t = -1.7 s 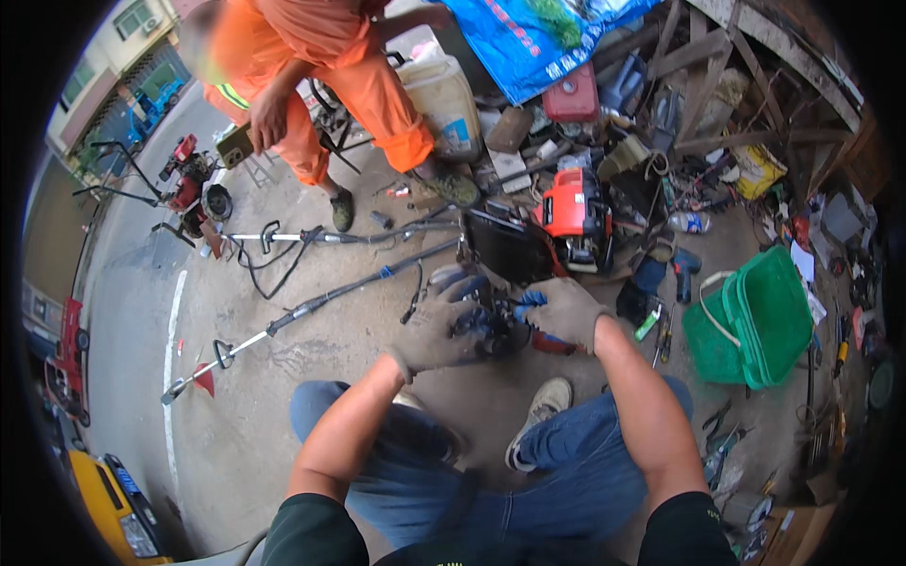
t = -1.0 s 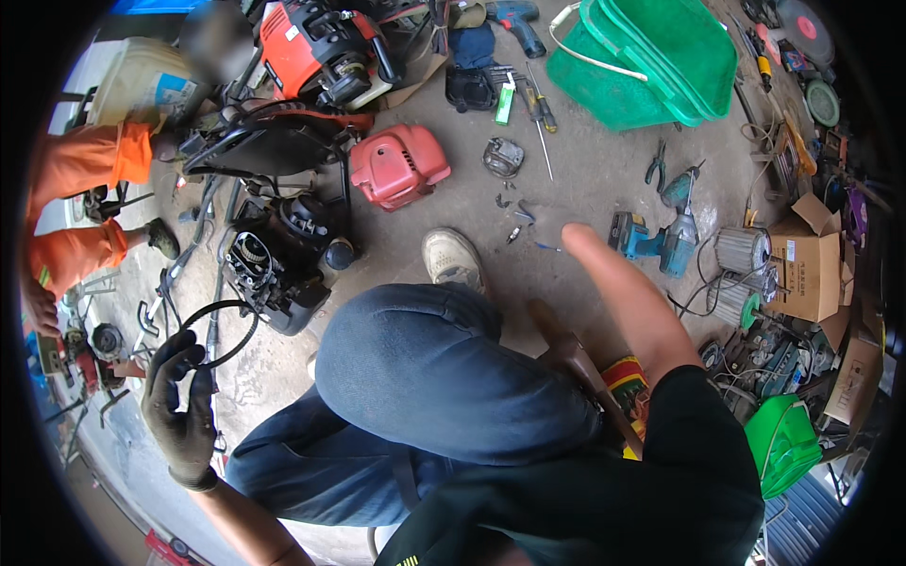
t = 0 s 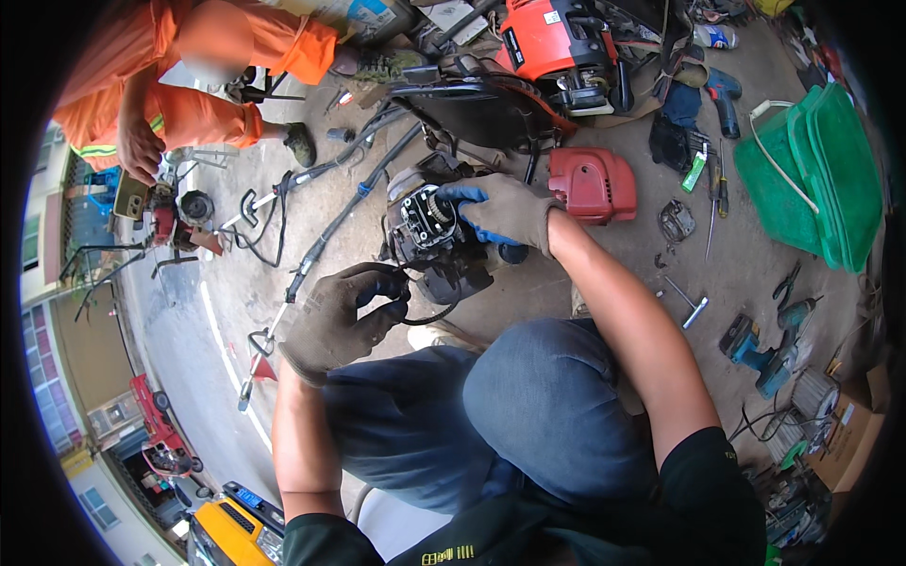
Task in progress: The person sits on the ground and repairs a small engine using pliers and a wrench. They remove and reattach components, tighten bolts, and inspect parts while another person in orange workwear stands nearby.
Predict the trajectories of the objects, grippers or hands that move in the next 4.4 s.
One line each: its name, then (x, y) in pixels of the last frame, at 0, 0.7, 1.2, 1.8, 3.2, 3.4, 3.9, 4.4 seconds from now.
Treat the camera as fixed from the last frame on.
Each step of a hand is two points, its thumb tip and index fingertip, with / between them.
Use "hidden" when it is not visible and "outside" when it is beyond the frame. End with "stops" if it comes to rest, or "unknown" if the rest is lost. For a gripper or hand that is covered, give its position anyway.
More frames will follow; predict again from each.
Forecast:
black toothed rubber belt: (422, 300) (421, 303) (428, 302) (454, 304) (455, 317) (457, 317) (452, 293) (462, 293)
metal T-handle socket wrench: (688, 304) (688, 304) (679, 294) (494, 211) (462, 220) (482, 181) (556, 212) (536, 198)
left hand: (400, 313)/(400, 294) (387, 325)/(392, 305) (385, 322)/(391, 303) (419, 317)/(423, 294) (434, 320)/(434, 295) (432, 320)/(434, 284) (439, 268)/(439, 245) (456, 252)/(449, 238)
right hand: (466, 211)/(443, 203) (577, 200)/(567, 194) (686, 306)/(691, 302) (528, 214)/(516, 197) (474, 193)/(484, 179) (509, 192)/(510, 187) (540, 182)/(531, 213) (522, 212)/(505, 190)

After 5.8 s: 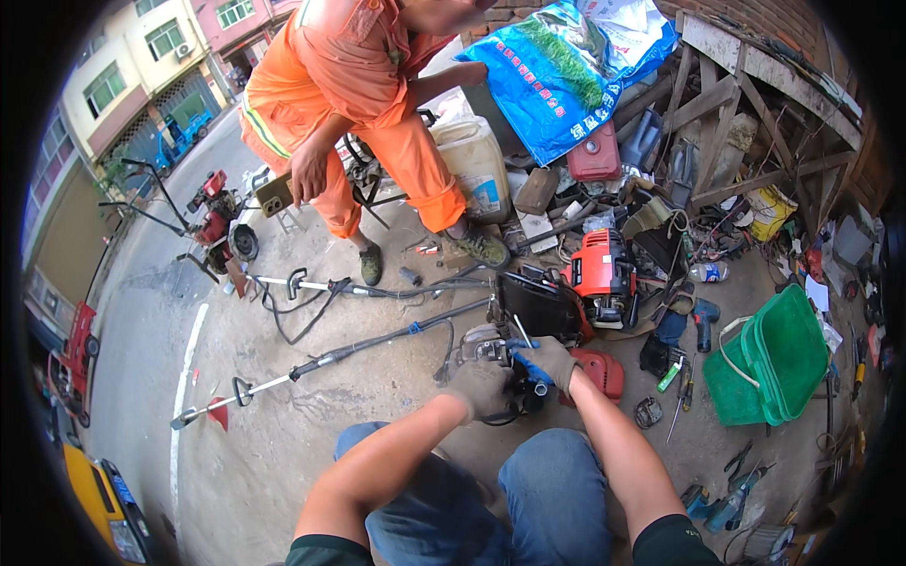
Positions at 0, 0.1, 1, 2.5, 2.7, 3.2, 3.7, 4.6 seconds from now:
metal T-handle socket wrench: (532, 354) (529, 351) (552, 360) (543, 372) (543, 372) (544, 373) (543, 374) (551, 363)
right hand: (515, 351)/(508, 350) (513, 353)/(508, 354) (536, 350)/(529, 354) (535, 375)/(545, 376) (535, 378)/(544, 382) (535, 376)/(546, 383) (533, 379)/(543, 384) (542, 359)/(548, 372)

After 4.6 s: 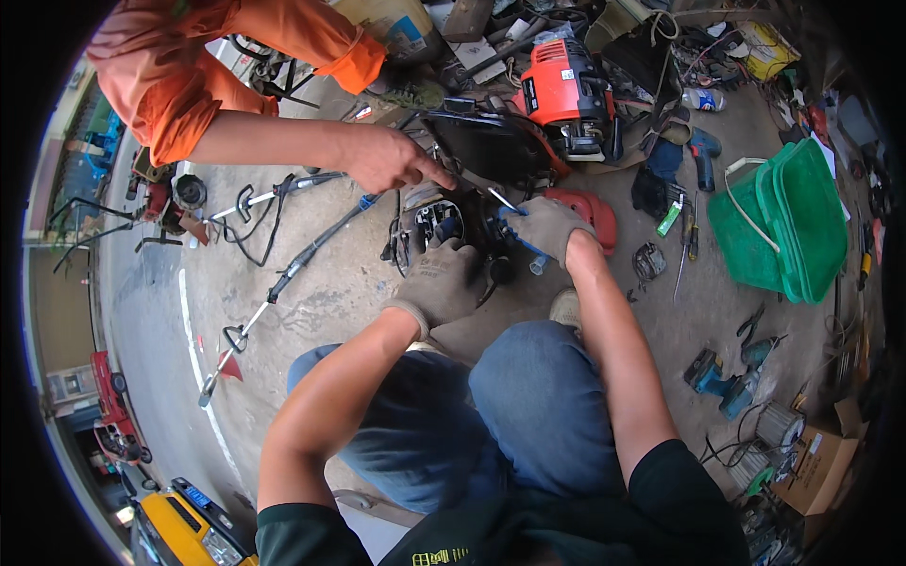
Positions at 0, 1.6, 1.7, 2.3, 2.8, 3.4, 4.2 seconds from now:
black toothed rubber belt: (486, 294) (495, 287) (493, 292) (473, 296) (455, 301) (464, 298) (463, 298)
metal T-handle socket wrench: (518, 216) (486, 213) (488, 212) (482, 216) (562, 235) (614, 349) (622, 327)
left hand: (487, 276)/(471, 267) (478, 279)/(462, 259) (478, 279)/(463, 259) (479, 277)/(462, 254) (456, 269)/(453, 240) (450, 266)/(449, 248) (452, 266)/(453, 248)
right hand: (504, 214)/(518, 227) (492, 216)/(497, 215) (494, 216)/(500, 215) (485, 217)/(493, 214) (561, 229)/(565, 241) (617, 357)/(616, 361) (630, 322)/(630, 327)

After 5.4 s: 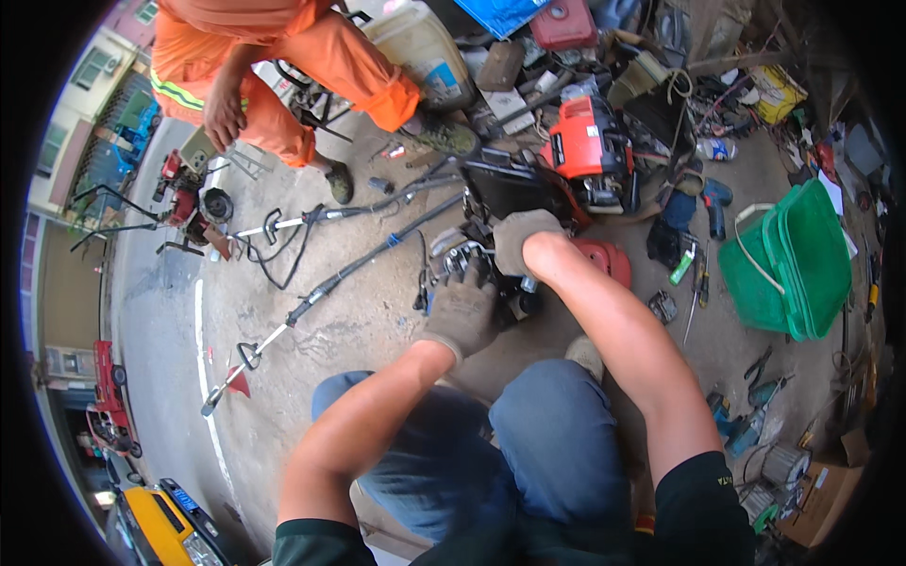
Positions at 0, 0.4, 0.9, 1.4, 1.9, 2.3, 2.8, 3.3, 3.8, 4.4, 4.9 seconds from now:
metal T-handle socket wrench: (521, 272) (518, 276) (520, 274) (512, 246) (493, 257) (500, 263) (500, 266) (495, 260) (578, 270) hidden hidden
right hand: (510, 254)/(512, 249) (509, 255)/(512, 250) (512, 254)/(521, 254) (508, 246)/(516, 244) (498, 264)/(478, 246) (501, 269)/(477, 247) (501, 275)/(479, 246) (496, 268)/(478, 244) (565, 269)/(567, 274) (556, 286)/(563, 282) (519, 275)/(522, 278)

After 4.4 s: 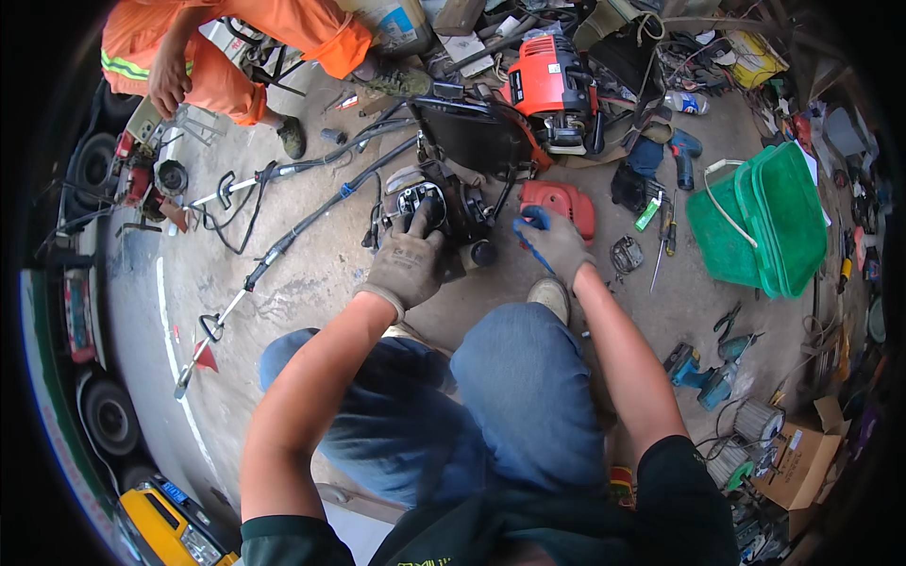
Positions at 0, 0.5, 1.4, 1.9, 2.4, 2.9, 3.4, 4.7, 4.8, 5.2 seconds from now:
black toothed rubber belt: hidden hidden hidden hidden hidden hidden hidden (370, 219) (373, 187) (375, 148)
left hand: (445, 263)/(436, 240) (446, 260)/(441, 230) (460, 260)/(449, 226) (464, 257)/(452, 225) (449, 252)/(449, 232) (454, 248)/(452, 234) (455, 250)/(447, 226) (311, 175)/(338, 161) (328, 179)/(349, 166) (360, 179)/(366, 152)
right hand: (517, 228)/(524, 224) (477, 217)/(481, 221) (585, 195)/(580, 222) (516, 209)/(531, 225) (501, 207)/(510, 229) (502, 204)/(510, 225) (461, 134)/(482, 179) (418, 159)/(414, 165) (424, 145)/(412, 143) (420, 152)/(398, 131)

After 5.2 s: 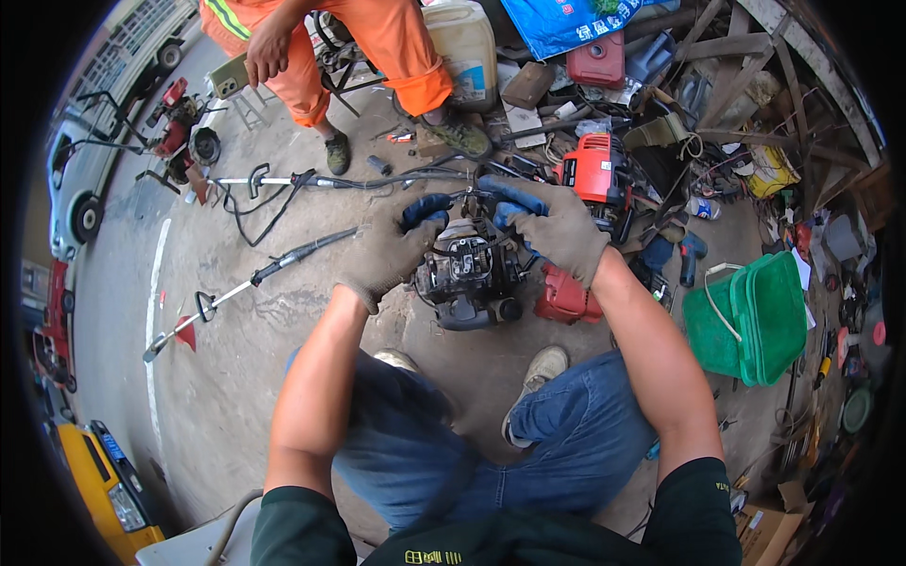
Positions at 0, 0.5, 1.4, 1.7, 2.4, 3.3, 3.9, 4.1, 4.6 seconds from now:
black toothed rubber belt: (462, 198) (465, 237) (482, 219) (480, 227) (481, 219) (483, 269) (482, 273) (483, 272) (481, 260)
left hand: (442, 220)/(449, 198) (409, 221)/(417, 201) (400, 173)/(418, 165) (409, 183)/(430, 177) (461, 243)/(469, 222) (459, 293)/(469, 253) (464, 305)/(468, 258) (468, 303)/(468, 255) (454, 279)/(454, 247)
right hand: (501, 214)/(485, 189) (542, 204)/(526, 185) (553, 165)/(538, 156) (553, 172)/(536, 165) (505, 229)/(489, 215) (542, 280)/(510, 248) (533, 282)/(506, 251) (530, 281)/(506, 250) (520, 280)/(495, 233)

